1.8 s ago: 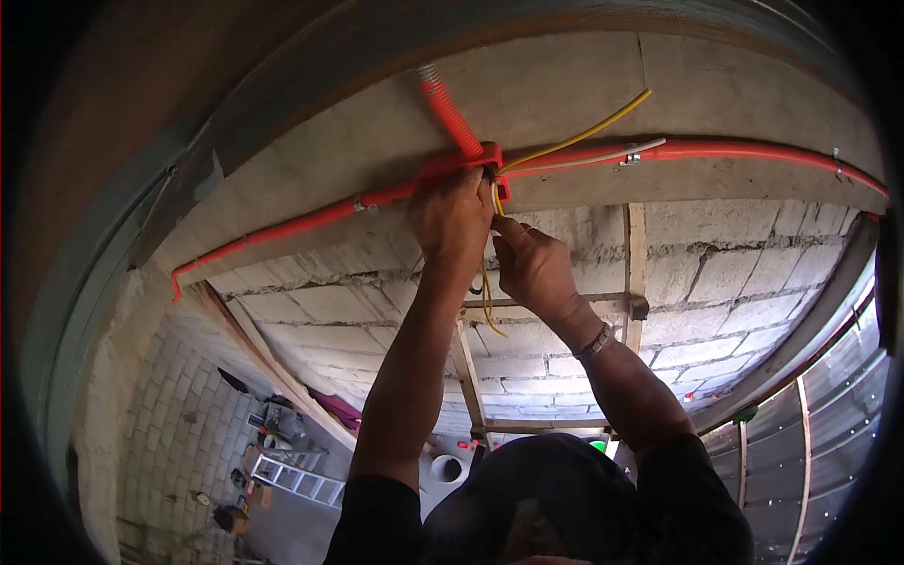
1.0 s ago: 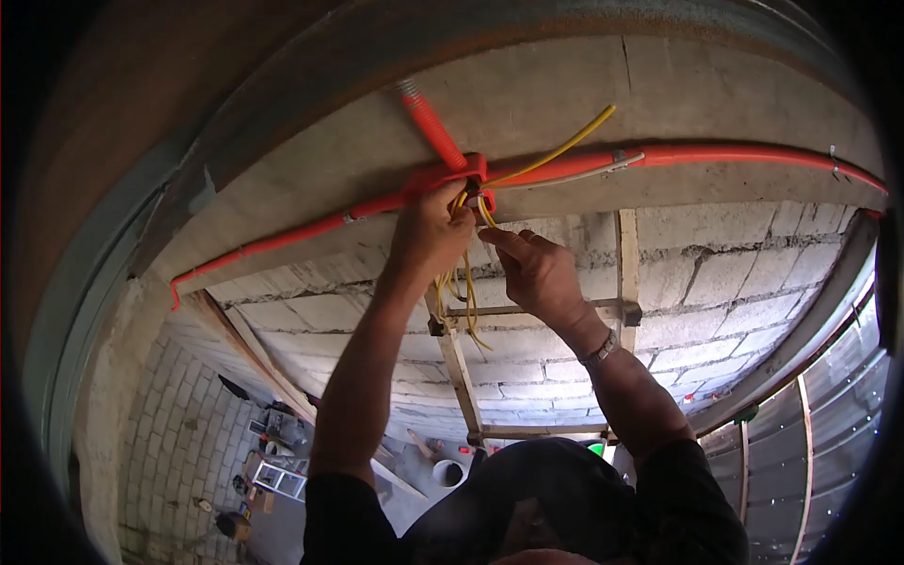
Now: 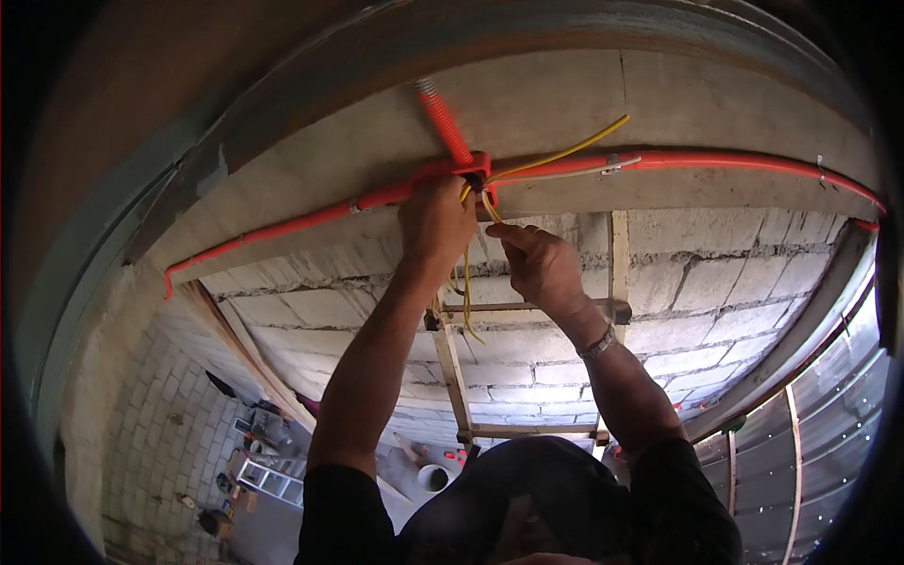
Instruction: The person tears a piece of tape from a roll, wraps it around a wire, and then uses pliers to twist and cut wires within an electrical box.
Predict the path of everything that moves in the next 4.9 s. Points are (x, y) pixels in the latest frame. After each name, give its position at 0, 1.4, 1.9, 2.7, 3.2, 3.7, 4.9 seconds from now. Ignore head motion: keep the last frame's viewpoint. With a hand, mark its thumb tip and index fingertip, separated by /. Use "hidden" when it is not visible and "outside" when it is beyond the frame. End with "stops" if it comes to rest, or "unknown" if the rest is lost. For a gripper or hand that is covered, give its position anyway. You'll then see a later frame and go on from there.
taped bunch of yellow and white wires: (490, 210) (491, 214) (486, 212) (474, 199) (478, 189) (471, 202) (479, 221)
left hand: (475, 193)/(466, 187) (473, 185)/(469, 181) (466, 210)/(463, 217) (468, 199)/(476, 187) (467, 189)/(477, 192) (466, 182)/(465, 174) (466, 196)/(458, 195)
right hand: (508, 244)/(497, 232) (503, 240)/(492, 232) (505, 248)/(492, 234) (478, 195)/(464, 211) (491, 169)/(487, 186) (487, 167)/(483, 184) (480, 207)/(472, 233)

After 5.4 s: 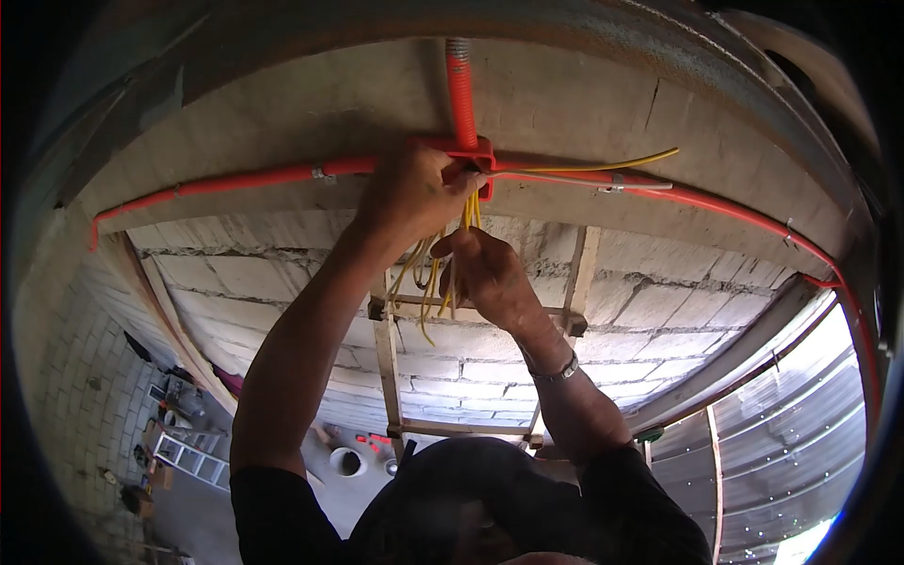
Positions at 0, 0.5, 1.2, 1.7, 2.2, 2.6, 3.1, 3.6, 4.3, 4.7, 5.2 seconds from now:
taped bunch of yellow and white wires: (472, 215) (501, 215) (468, 210) (489, 197) (491, 199) (487, 198) (495, 201) (494, 202) (486, 196) (490, 222) (475, 203)
left hand: (479, 177)/(465, 177) (467, 172)/(463, 196) (469, 182)/(481, 191) (464, 175)/(470, 187) (478, 186)/(471, 184) (473, 182)/(469, 194) (478, 190)/(474, 195) (481, 201)/(481, 171) (473, 175)/(474, 162) (468, 172)/(472, 188) (480, 166)/(482, 183)
right hand: (464, 227)/(443, 258) (491, 226)/(487, 210) (481, 216)/(499, 226) (504, 208)/(502, 225) (502, 209)/(511, 228) (496, 211)/(505, 231) (500, 209)/(518, 230) (499, 211)/(513, 232) (487, 198)/(503, 192) (501, 209)/(511, 213) (476, 197)/(493, 192)

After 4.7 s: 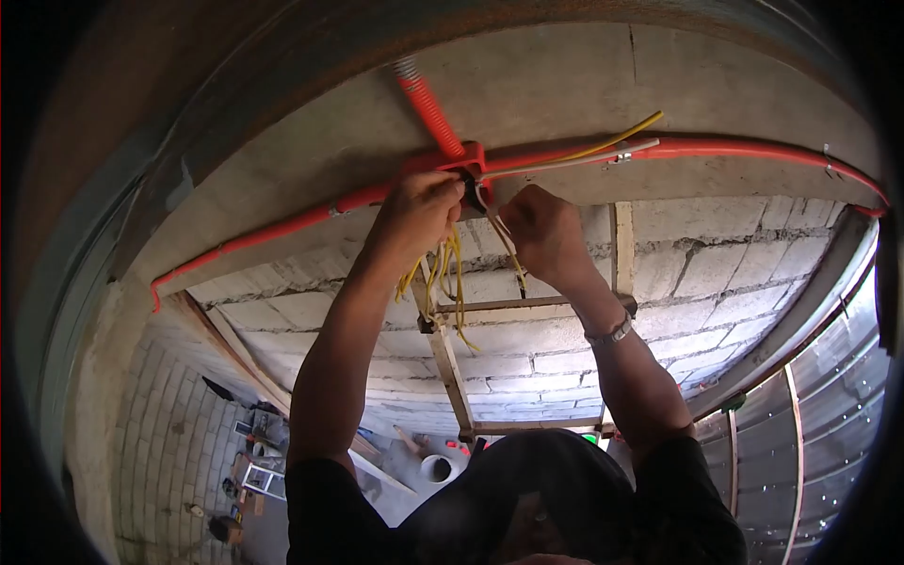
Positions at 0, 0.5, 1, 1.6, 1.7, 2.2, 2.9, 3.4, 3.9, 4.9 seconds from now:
taped bunch of yellow and white wires: (494, 226) (473, 211) (477, 226) (496, 226) (486, 216) (464, 256) (499, 237) (500, 232) (493, 226) (459, 234)
bunch of mostly yellow wires: (415, 273) (415, 273) (415, 273) (415, 273) (415, 273) (415, 273) (415, 273) (415, 273) (415, 273) (437, 232)
strip of black tape: (470, 186) (473, 191) (476, 196) (477, 234) (496, 225) hidden hidden hidden (472, 182) (472, 182)
left hand: (458, 182)/(469, 196) (467, 174)/(475, 189) (468, 170)/(479, 192) (472, 180)/(474, 203) (470, 176)/(475, 201) (464, 178)/(475, 191) (472, 185)/(475, 203) (474, 197)/(468, 187) (465, 187)/(457, 193) (438, 260)/(448, 240)
right hand: (502, 211)/(514, 211) (474, 205)/(489, 196) (482, 203)/(492, 208) (487, 275)/(494, 296) (526, 269)/(532, 273) (484, 200)/(484, 207) (705, 312)/(702, 332) (671, 398)/(676, 409) (656, 424)/(658, 428) unknown

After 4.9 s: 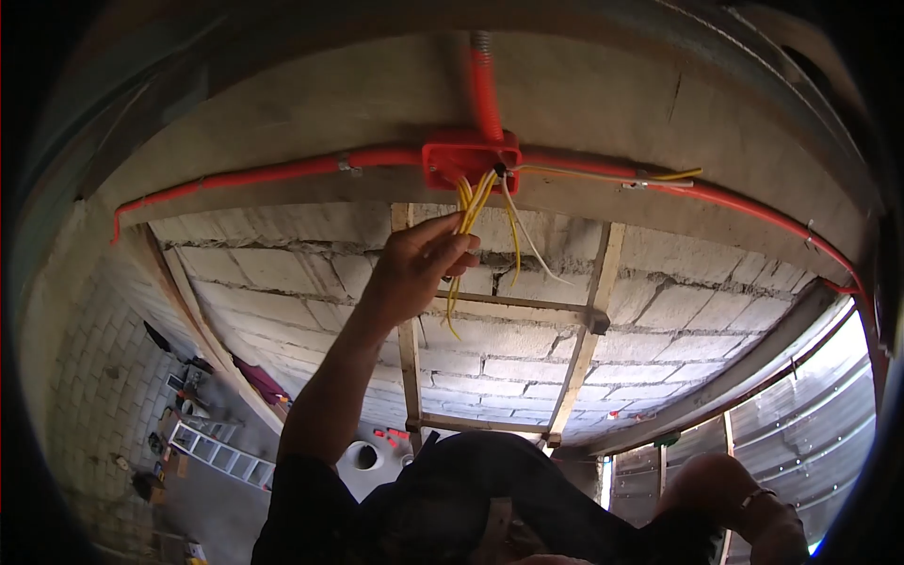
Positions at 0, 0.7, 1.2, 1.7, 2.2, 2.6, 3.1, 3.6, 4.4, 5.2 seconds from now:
taped bunch of yellow and white wires: (480, 215) (498, 227) (509, 208) (498, 228) (479, 244) (479, 256) (491, 238) (493, 237) (479, 257) (477, 251)
bunch of mostly yellow wires: (462, 208) (453, 232) (453, 232) (457, 237) (451, 242) (447, 250) (447, 237) (445, 236) (444, 249) (450, 248)
left hand: (457, 235)/(465, 219) (496, 293)/(493, 262) (436, 258)/(426, 233) (452, 283)/(452, 278) (453, 298)/(454, 284) (453, 296)/(454, 287) (420, 277)/(442, 286) (407, 285)/(422, 287) (413, 312)/(409, 299) (475, 343)/(473, 337)
right hand: (761, 549)/(757, 525) (506, 261)/(512, 251) (508, 243)/(511, 253) (495, 268)/(493, 266) (457, 329)/(445, 332) (476, 329)/(465, 345) (483, 321)/(478, 345) (484, 320)/(478, 343) (479, 340)/(472, 347) (474, 355)/(469, 363)

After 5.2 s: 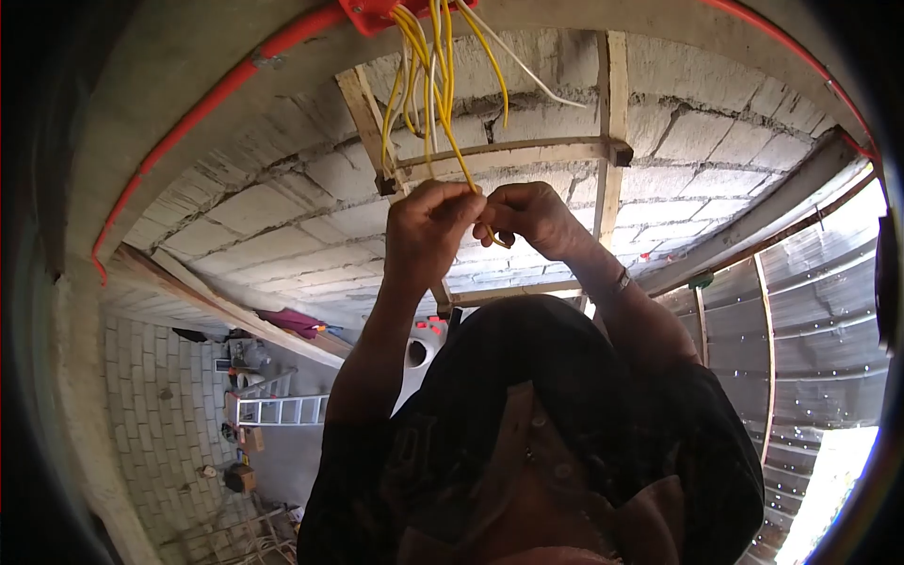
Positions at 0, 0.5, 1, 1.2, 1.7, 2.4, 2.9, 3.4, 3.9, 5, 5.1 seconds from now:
taped bunch of yellow and white wires: (449, 88) (448, 97) (451, 76) (450, 63) (466, 41) (484, 53) (463, 51) stops
bunch of mostly yellow wires: (407, 85) (413, 91) (410, 75) (411, 73) (412, 80) (402, 58) (396, 59) (411, 69) stops
left hand: (480, 199)/(476, 192) (478, 188)/(479, 193) (455, 150)/(453, 128) (451, 152)/(450, 131) (424, 156)/(426, 133) (408, 159)/(428, 117) (401, 164)/(427, 128) (430, 164)/(449, 144) (439, 146)/(460, 142) (429, 173)/(442, 158) (432, 168)/(444, 154)
right hand: (484, 215)/(480, 227) (504, 238)/(492, 244) (501, 239)/(495, 243) (501, 148)/(499, 157) (451, 30)/(456, 42) (509, 85)/(506, 88) (623, 370)/(626, 367) (612, 378)/(614, 373) (617, 379)/(619, 374) (607, 382)/(603, 365) (609, 383)/(604, 367)

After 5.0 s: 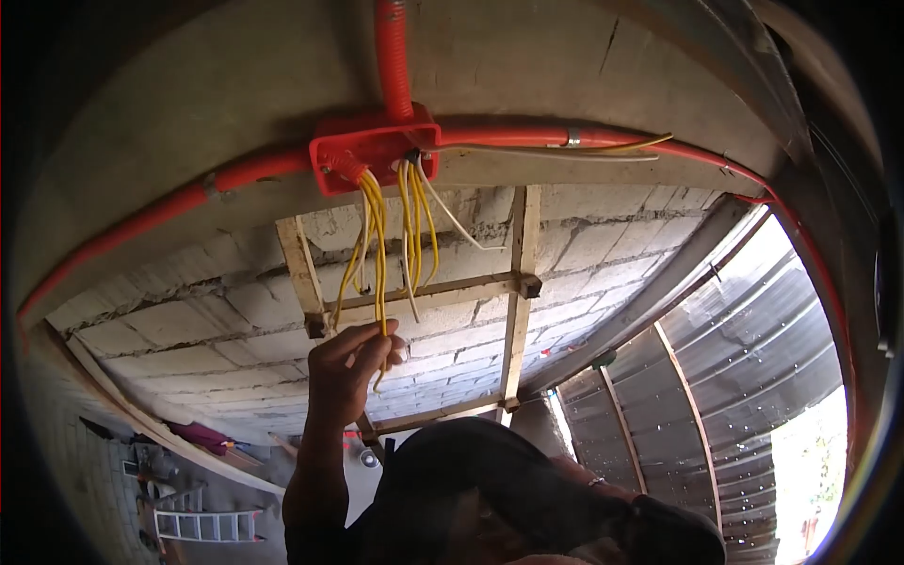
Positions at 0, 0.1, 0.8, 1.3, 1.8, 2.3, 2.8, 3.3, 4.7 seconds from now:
pliers with cream handles: hidden hidden hidden (576, 424) (564, 381) (523, 403) (538, 345) (471, 322) (446, 377)
left hand: (382, 341)/(391, 325) (385, 336)/(392, 320) (389, 309)/(391, 285) (398, 310)/(397, 289) (405, 309)/(394, 275) (409, 298)/(415, 276) (403, 289)/(404, 291) (409, 278)/(408, 274) (352, 312)/(362, 285)
right hand: (539, 476)/(532, 463) (541, 476)/(533, 464) (557, 476)/(550, 468) (593, 445)/(589, 439) (582, 395)/(568, 398) (529, 419)/(519, 406) (544, 356)/(519, 368) (456, 336)/(439, 320) (490, 436)/(456, 414)

